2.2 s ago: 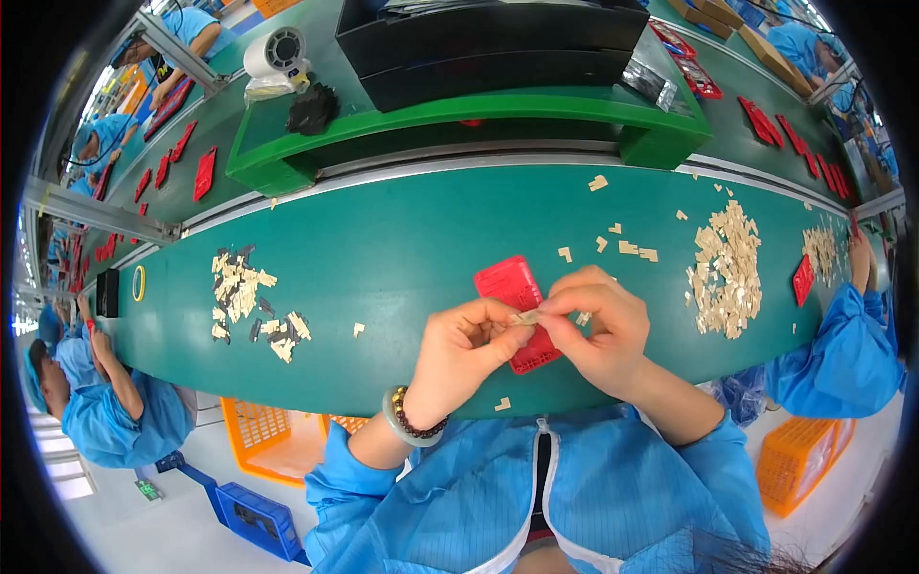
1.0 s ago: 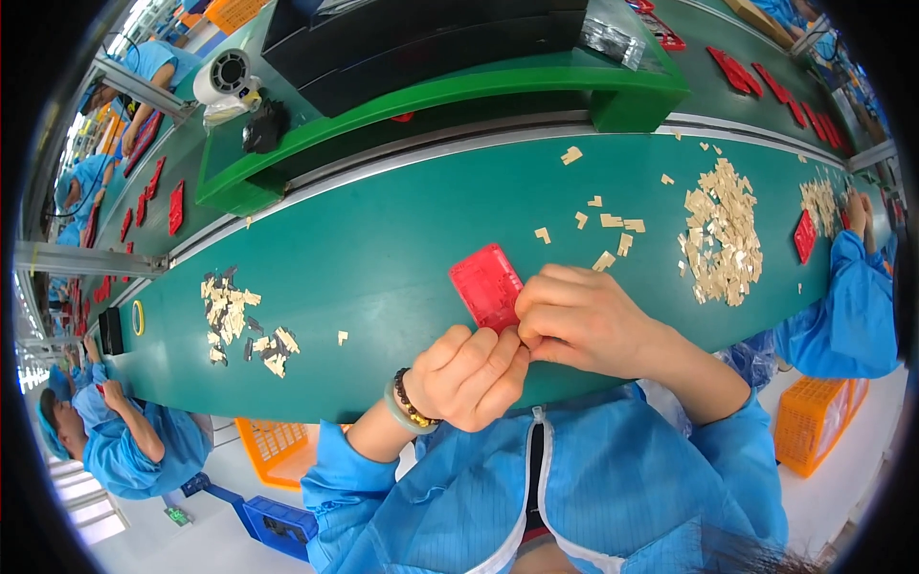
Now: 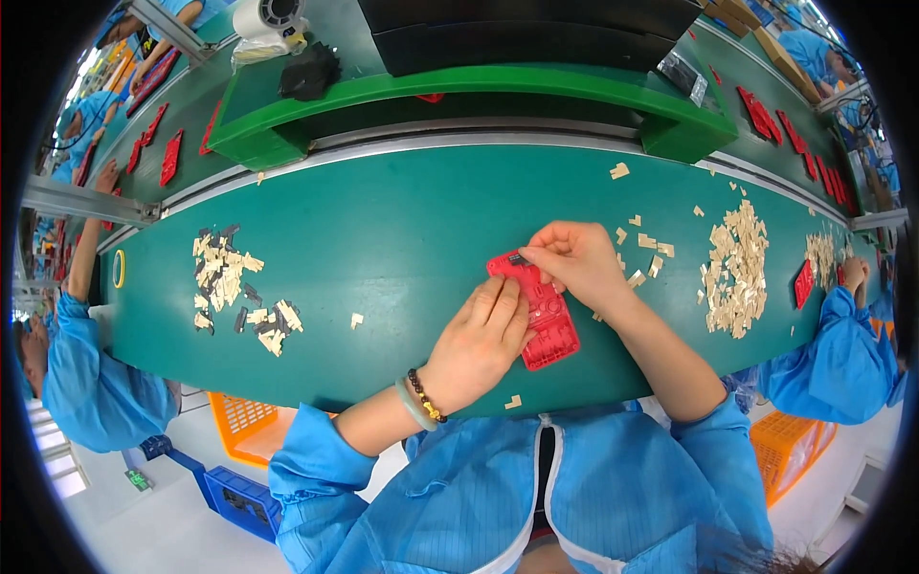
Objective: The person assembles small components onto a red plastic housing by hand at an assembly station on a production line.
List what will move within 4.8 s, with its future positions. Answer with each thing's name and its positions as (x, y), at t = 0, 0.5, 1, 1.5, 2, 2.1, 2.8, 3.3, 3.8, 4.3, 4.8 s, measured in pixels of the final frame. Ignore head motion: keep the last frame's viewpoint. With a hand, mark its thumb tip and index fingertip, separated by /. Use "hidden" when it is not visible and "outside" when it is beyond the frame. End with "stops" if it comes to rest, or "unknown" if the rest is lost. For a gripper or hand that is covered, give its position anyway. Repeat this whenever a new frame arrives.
red plastic housing: (533, 309) (534, 311) (536, 310) (535, 308) (531, 315) (531, 316) (422, 110) hidden hidden hidden hidden
red plastic housing: hidden hidden hidden hidden (766, 111) (766, 111) (757, 122) (530, 288) stops
left hand: (525, 332)/(524, 296) (520, 329)/(518, 300) (514, 332)/(519, 301) (522, 326)/(523, 297) (520, 300)/(513, 254) (517, 299)/(512, 253) (429, 152)/(424, 99) (227, 270)/(190, 255) (273, 262)/(270, 255) (478, 287)/(496, 236) (508, 308)/(514, 304)
right hand: (521, 253)/(526, 258) (522, 254)/(525, 257) (520, 256)/(525, 259) (537, 266)/(538, 252) (704, 182)/(708, 163) (735, 160)/(740, 141) (771, 142)/(776, 138) (543, 348)/(539, 331) (558, 345)/(549, 334) (484, 300)/(483, 273) (535, 307)/(532, 294)

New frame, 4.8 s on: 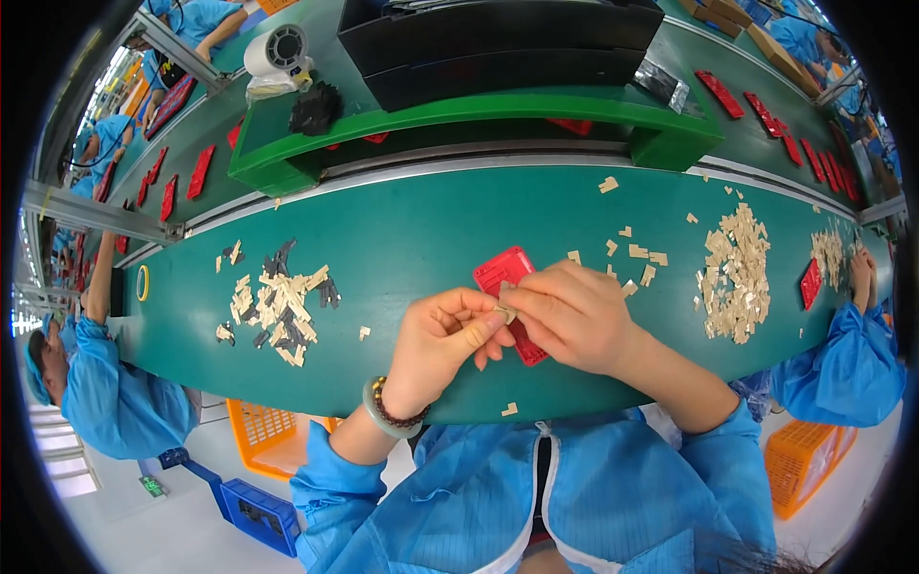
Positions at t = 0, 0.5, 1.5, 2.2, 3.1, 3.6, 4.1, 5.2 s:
red plastic housing with black patch: hidden hidden hidden hidden hidden hidden (691, 81) (757, 196)
small black adhesive piece: (507, 313) (527, 328) (535, 345) hidden (500, 265) (508, 264) hidden hidden
left hand: (495, 318)/(502, 315) (512, 343)/(515, 331) (520, 364)/(533, 342) (496, 298)/(494, 250) (516, 327)/(510, 292) (513, 327)/(511, 292) (510, 294)/(503, 252) (324, 213)/(328, 194)
right hand: (521, 317)/(515, 304) (538, 335)/(529, 323) (542, 354)/(558, 335) (528, 295)/(527, 281) (502, 256)/(509, 257) (518, 270)/(517, 254) (680, 193)/(679, 179) (752, 203)/(751, 185)

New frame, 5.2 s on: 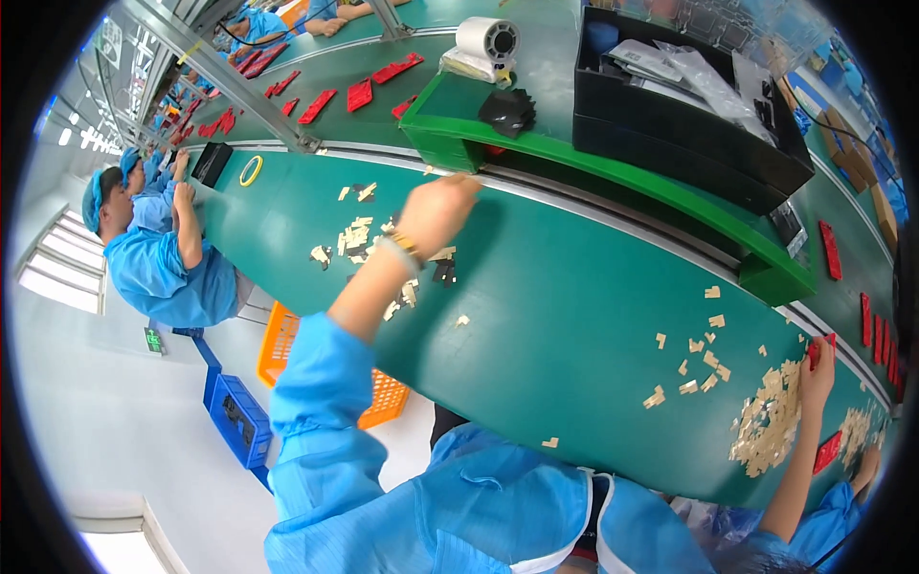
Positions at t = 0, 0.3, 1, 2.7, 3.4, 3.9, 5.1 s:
red plastic housing with black patch: (820, 352) (706, 333) (584, 360) stops
red plastic housing: hidden hidden hidden (454, 252) (501, 322) (501, 322) (404, 181)
small black adhesive piece: hidden hidden hidden (583, 308) (583, 354) (590, 350) (563, 330)
left hand: (466, 202)/(477, 188) (427, 266)/(431, 256) (433, 244)/(433, 240) (440, 288)/(450, 262) (441, 285)/(441, 269) (424, 201)/(419, 196) (407, 223)/(411, 174)
right hand: (813, 356)/(819, 340) (690, 387)/(681, 375) (580, 395)/(574, 373) (599, 305)/(591, 292) (597, 355)/(595, 340) (603, 349)/(597, 342) (573, 324)/(569, 322)

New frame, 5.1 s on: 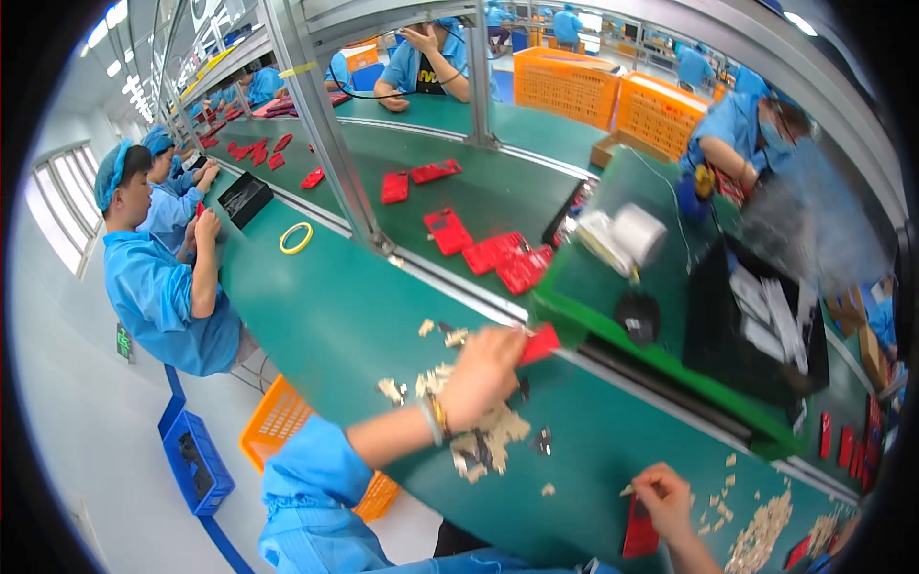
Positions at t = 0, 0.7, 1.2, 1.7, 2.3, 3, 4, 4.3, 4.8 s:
red plastic housing: (528, 347) (419, 153) (409, 147) stops
small black adhesive piece: (627, 491) (602, 454) (585, 430) (611, 481) (630, 509) (651, 539) (644, 478) (640, 478) (651, 477)
left hand: (504, 378)/(524, 334) (440, 156)/(433, 140) (441, 174)/(439, 170) (599, 498)/(600, 478) (646, 568)/(650, 566) (636, 546)/(651, 541) (622, 522)/(641, 501) (622, 521)/(640, 501) (632, 517)/(648, 497)
right hand: (636, 486)/(634, 485) (593, 445)/(595, 437) (592, 432)/(593, 430) (625, 479)/(630, 465) (658, 539)/(658, 536) (641, 551)/(656, 542) (650, 475)/(651, 479) (646, 476)/(649, 479) (661, 486)/(666, 479)

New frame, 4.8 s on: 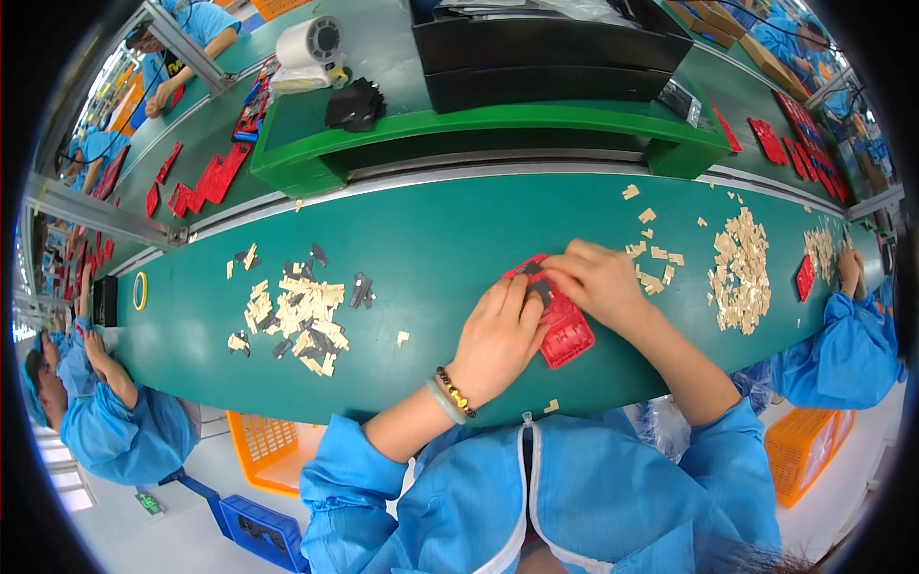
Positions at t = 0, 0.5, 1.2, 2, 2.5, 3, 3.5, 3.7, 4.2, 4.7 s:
red plastic housing with black patch: (549, 311) (563, 316) (502, 195) hidden hidden hidden hidden hidden hidden hidden
red plastic housing: hidden hidden (739, 137) (716, 128) (643, 315) (533, 339) stops
small black adhesive piece: hidden hidden hidden hidden hidden hidden (411, 323) (431, 319) (499, 317) (548, 358)
left hand: (540, 325)/(538, 293) (555, 296)/(546, 287) (534, 436)/(571, 400) (571, 314)/(579, 297) (364, 308)/(353, 297) (356, 295)/(349, 286) (395, 325)/(393, 318) (427, 334)/(433, 332) (490, 330)/(499, 320) (526, 363)/(536, 350)
right hand: (552, 273)/(552, 262) (581, 362)/(577, 344) (512, 252)/(511, 234) (720, 157)/(715, 141) (630, 354)/(632, 345) (539, 393)/(529, 378) (477, 337)/(465, 317) (436, 320)/(416, 315) (511, 324)/(499, 309) (577, 333)/(587, 309)

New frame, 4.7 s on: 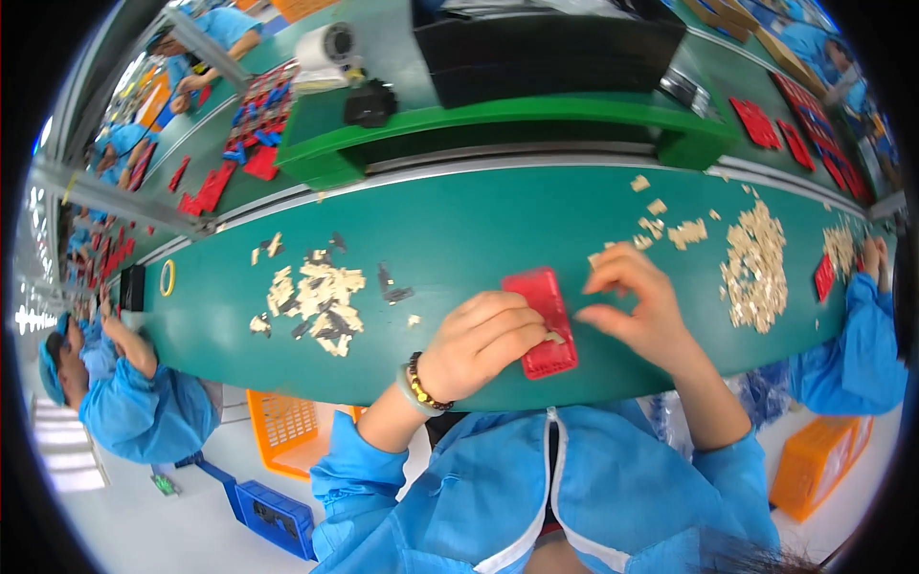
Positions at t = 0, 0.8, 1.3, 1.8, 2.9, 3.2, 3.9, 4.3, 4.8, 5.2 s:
red plastic housing: (540, 323) (540, 323) (543, 323) (543, 323) (557, 330) (573, 331) (563, 208) (553, 144) hidden hidden
small black adhesive piece: (553, 337) (518, 292) (542, 272) (542, 270) hidden hidden hidden hidden hidden hidden
left hand: (531, 342)/(540, 328) (504, 284)/(497, 253) (550, 338)/(540, 304) (551, 334)/(540, 304) (557, 304)/(553, 284) (571, 282)/(569, 275) (549, 313)/(513, 266) (365, 322)/(325, 292) (337, 323)/(325, 291) (293, 315)/(292, 309)
right hand: (584, 315)/(593, 291) (545, 310)/(545, 295) (545, 268)/(548, 270) (549, 265)/(550, 268) (573, 271)/(569, 260) (591, 332)/(591, 312) (607, 334)/(599, 325) (586, 180)/(576, 169) (482, 159)/(461, 123) (686, 200)/(678, 190)

